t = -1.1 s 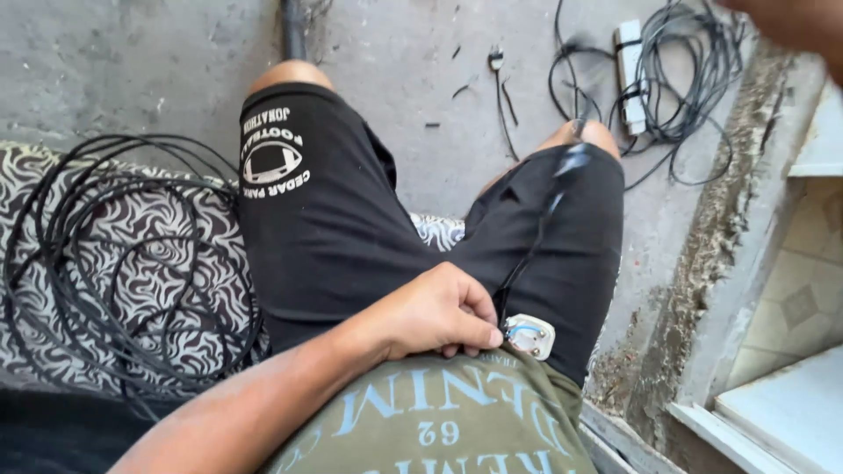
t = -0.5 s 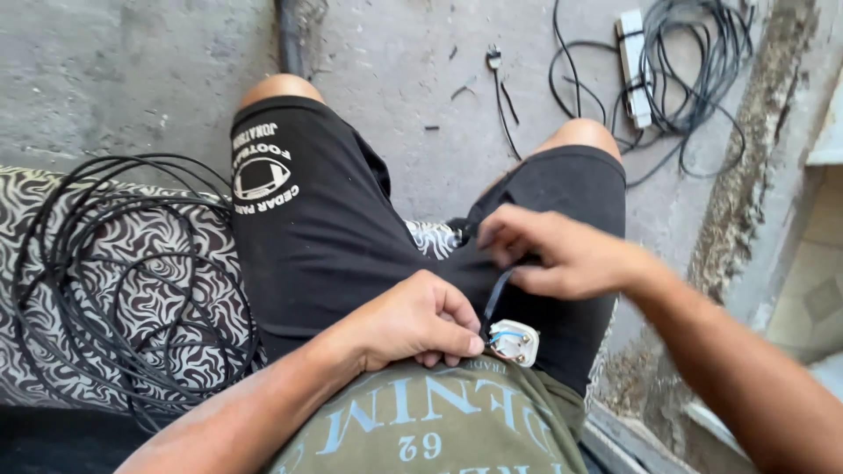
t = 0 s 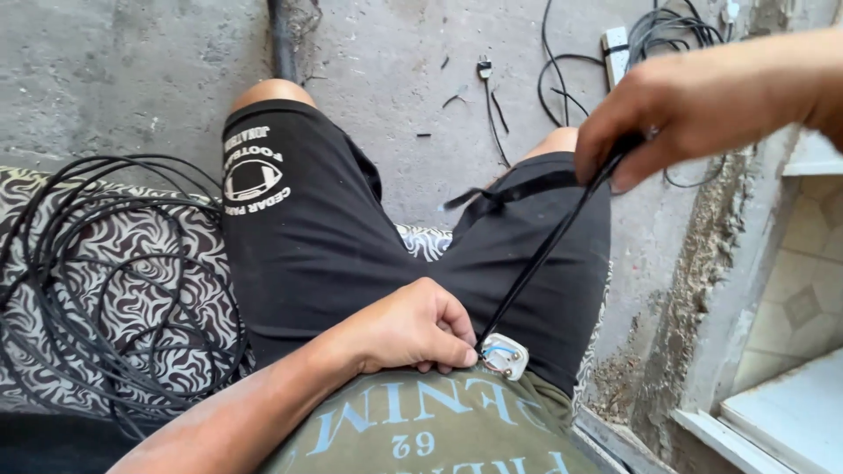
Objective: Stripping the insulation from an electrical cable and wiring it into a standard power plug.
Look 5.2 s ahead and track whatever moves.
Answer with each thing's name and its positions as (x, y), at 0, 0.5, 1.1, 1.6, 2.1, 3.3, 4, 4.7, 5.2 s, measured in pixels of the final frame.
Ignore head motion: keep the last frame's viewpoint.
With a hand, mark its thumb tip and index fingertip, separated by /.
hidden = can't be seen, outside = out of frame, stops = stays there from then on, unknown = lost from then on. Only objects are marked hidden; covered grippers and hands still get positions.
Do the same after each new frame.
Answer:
opened white power plug with attached cable: (503, 355) (503, 349) (504, 349) (505, 343) (498, 332) (506, 342) (496, 310) (470, 248) (455, 238)
strip of black electrical tape: (560, 234) (568, 169) (564, 205) (477, 238) (439, 257) (442, 275) (455, 238) (490, 298) (571, 346)
left hand: (477, 361)/(470, 359) (477, 352)/(469, 352) (479, 354)/(471, 353) (482, 347)/(472, 344) (470, 342)/(461, 341) (471, 351)/(464, 350) (470, 327)/(464, 329) (448, 277)/(436, 291) (436, 264)/(436, 274)
right hand: (616, 187)/(589, 179) (682, 59)/(661, 45) (700, 12)/(678, 15) (508, 256)/(506, 242) (480, 248)/(477, 249) (433, 254)/(434, 242) (442, 206)/(452, 176) (554, 355)/(569, 306) unknown

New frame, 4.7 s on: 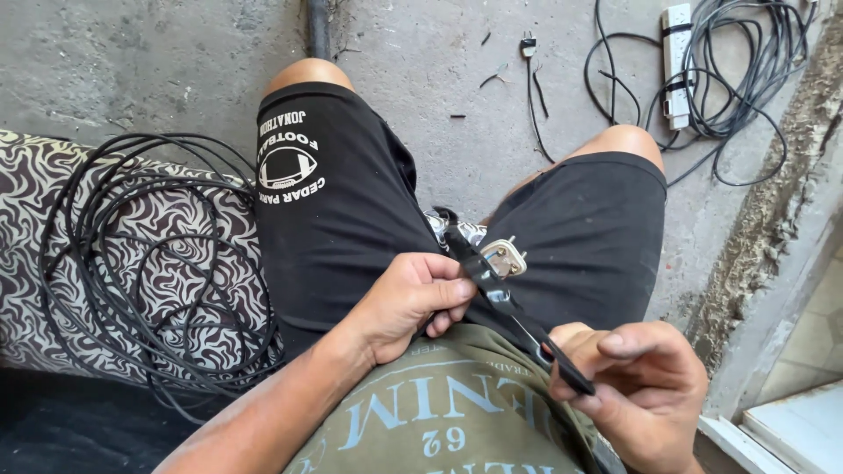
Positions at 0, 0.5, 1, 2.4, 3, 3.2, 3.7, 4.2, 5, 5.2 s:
opened white power plug with attached cable: (502, 259) (487, 246) (463, 222) (389, 142) (307, 78) (302, 68) (326, 76) (320, 84) (323, 83) (369, 113)
strip of black electrical tape: (524, 329) (595, 357) (616, 365) (463, 277) (456, 260) (464, 244) (458, 258) (353, 197) (367, 200) (426, 214)
left hand: (476, 288)/(462, 301) (464, 272)/(464, 281) (448, 246)/(451, 254) (370, 173)/(369, 179) (291, 115)/(279, 121) (290, 105)/(281, 122) (309, 114)/(306, 120) (307, 117)/(311, 128) (309, 119)/(315, 121) (354, 153)/(357, 163)

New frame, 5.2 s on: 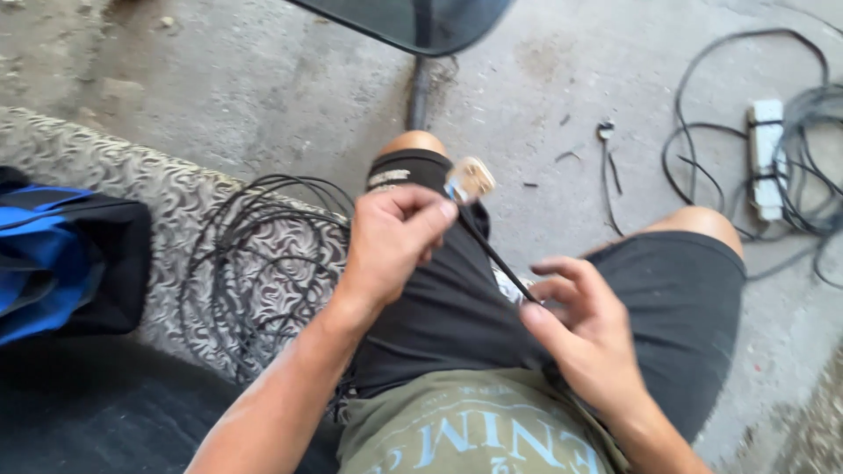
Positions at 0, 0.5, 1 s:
opened white power plug with attached cable: (469, 180) (603, 282) (611, 306)
strip of black electrical tape: (503, 267) (618, 365) (603, 379)
left hand: (452, 210)/(453, 217) (577, 303)/(574, 311) (583, 324)/(577, 334)
right hand: (528, 310)/(536, 273) (660, 415)/(658, 418) (634, 396)/(630, 370)

